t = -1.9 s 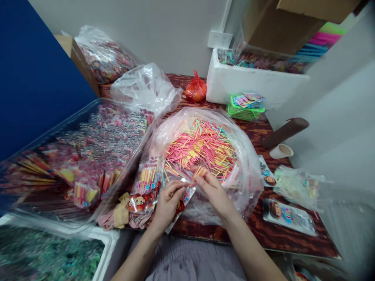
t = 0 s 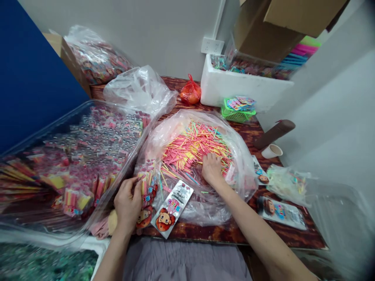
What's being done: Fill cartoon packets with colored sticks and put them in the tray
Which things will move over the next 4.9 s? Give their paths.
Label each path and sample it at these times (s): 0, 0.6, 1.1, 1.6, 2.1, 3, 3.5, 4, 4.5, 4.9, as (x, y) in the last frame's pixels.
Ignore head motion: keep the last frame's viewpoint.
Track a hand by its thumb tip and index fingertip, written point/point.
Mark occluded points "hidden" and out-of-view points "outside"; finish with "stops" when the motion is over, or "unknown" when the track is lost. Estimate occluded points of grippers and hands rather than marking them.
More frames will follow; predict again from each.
bunch of pink and yellow sticks: hidden (213, 162) (211, 167) (209, 179) (207, 179) (221, 170) (210, 182) (206, 184) (204, 191) (202, 193)
left hand: (140, 182)/(141, 178) (149, 182)/(139, 167) (189, 175)/(189, 163) (208, 184)/(212, 168) (179, 193)/(177, 183) (170, 187)/(173, 178) (171, 187)/(171, 188) (167, 185)/(165, 194) (168, 192)/(167, 199) (170, 196)/(172, 196)
right hand: (206, 162)/(204, 160) (213, 162)/(211, 163) (206, 165)/(205, 167) (204, 180)/(200, 177) (204, 179)/(200, 178) (218, 170)/(211, 168) (205, 181)/(200, 180) (203, 185)/(197, 183) (200, 191)/(194, 191) (199, 193)/(194, 193)

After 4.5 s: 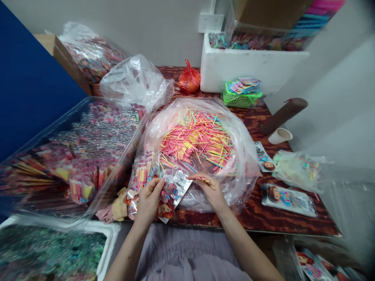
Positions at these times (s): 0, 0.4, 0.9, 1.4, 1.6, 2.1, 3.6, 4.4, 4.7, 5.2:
cartoon packet: (168, 195) (169, 194) (171, 191) (170, 187) (172, 192) (172, 195) (176, 199) (165, 192) (168, 195) (164, 194)
bunch of pink and yellow sticks: (201, 180) (199, 181) (198, 162) (194, 170) (197, 170) (200, 165) (199, 179) (176, 180) (180, 184) (176, 185)
left hand: (164, 181)/(165, 188) (167, 185)/(169, 185) (176, 188)/(181, 186) (176, 189)/(180, 187) (178, 187)/(179, 189) (177, 187)/(179, 191) (186, 185)/(189, 188) (176, 182)/(180, 181) (177, 184)/(181, 183) (178, 187)/(180, 181)
right hand: (196, 179)/(191, 180) (195, 181)/(190, 182) (199, 155)/(194, 156) (191, 165)/(191, 166) (194, 164)/(195, 165) (200, 158)/(199, 159) (197, 172)/(194, 173) (185, 183)/(176, 181) (186, 188)/(180, 189) (183, 186)/(176, 188)

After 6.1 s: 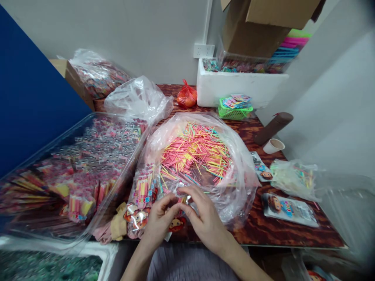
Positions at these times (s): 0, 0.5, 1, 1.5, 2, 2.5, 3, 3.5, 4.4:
cartoon packet: (179, 207) (180, 204) (184, 203) (183, 206) (187, 208) (179, 210) (175, 212) (166, 213) (159, 212)
bunch of pink and yellow sticks: (185, 200) (186, 198) (192, 198) (190, 200) (194, 202) (182, 205) (177, 209) (168, 199) (159, 199)
left hand: (181, 203)/(181, 203) (185, 202)/(183, 205) (189, 202)/(188, 203) (188, 204)/(188, 204) (192, 206)/(192, 205) (185, 212)/(188, 210) (179, 208)/(180, 206) (166, 199)/(163, 196) (160, 196)/(159, 192)
right hand: (182, 204)/(177, 193) (189, 201)/(181, 192) (194, 202)/(187, 193) (193, 203)/(186, 195) (197, 206)/(191, 196) (188, 209)/(181, 210) (193, 210)/(192, 191) (182, 217)/(179, 223) (181, 219)/(178, 222)

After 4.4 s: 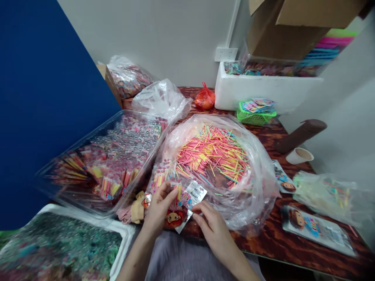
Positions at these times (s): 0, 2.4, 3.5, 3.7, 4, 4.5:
cartoon packet: (175, 203) (158, 190) stops
cartoon packet: (190, 204) hidden (183, 198) (182, 200) (186, 198) (186, 195)
bunch of pink and yellow sticks: (175, 191) (160, 178) stops
bunch of mostly pink sticks: hidden hidden (230, 164) (229, 165) (224, 176) (221, 180)
left hand: (177, 189)/(175, 186) (199, 181)/(201, 177) (184, 183)/(182, 186) (184, 183)/(181, 188) (191, 182)/(186, 184) (189, 181)/(188, 181)

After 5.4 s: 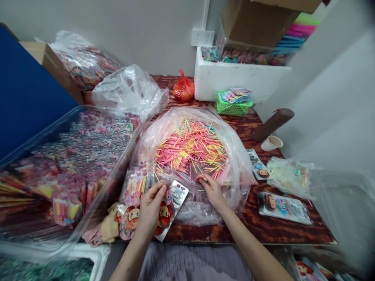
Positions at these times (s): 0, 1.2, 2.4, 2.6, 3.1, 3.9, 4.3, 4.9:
cartoon packet: (165, 204) (174, 204) (176, 199) (173, 202) (140, 205) (139, 195) (133, 205) (133, 205)
bunch of mostly pink sticks: (202, 179) (204, 176) (183, 183) (177, 192) (143, 200) (140, 186) (135, 189) (135, 189)
left hand: (167, 187)/(168, 185) (174, 195)/(179, 194) (176, 194)/(179, 191) (175, 193)/(178, 189) (147, 193)/(148, 192) (133, 178)/(127, 171) (170, 197)/(168, 185) (170, 197)/(169, 189)
right hand: (200, 179)/(197, 181) (202, 174)/(202, 176) (188, 180)/(184, 169) (180, 184)/(175, 188) (161, 201)/(154, 192) (201, 155)/(199, 154) (199, 152)/(197, 152) (204, 154)/(202, 154)

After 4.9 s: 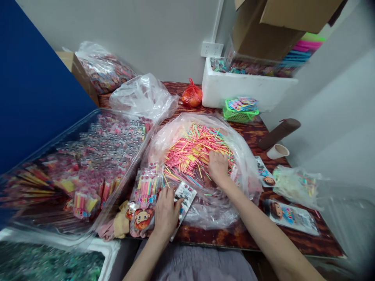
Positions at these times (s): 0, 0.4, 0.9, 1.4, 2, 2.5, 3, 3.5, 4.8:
bunch of pink sticks: hidden (210, 171) (211, 179) (209, 179) (212, 177) (212, 167) (208, 181) (210, 184) (199, 175)
left hand: (179, 198)/(178, 190) (176, 193)/(177, 198) (174, 188)/(175, 182) (179, 188)/(177, 194) (174, 185)/(175, 186) (175, 188)/(175, 187) (182, 193)/(182, 193) (205, 198)/(208, 201) (183, 193)/(187, 195)
right hand: (212, 158)/(209, 158) (207, 173)/(207, 173) (208, 180)/(207, 181) (208, 179)/(205, 177) (209, 175)/(206, 176) (212, 169)/(205, 167) (206, 182)/(202, 182) (206, 183)/(201, 181) (199, 168)/(198, 170)

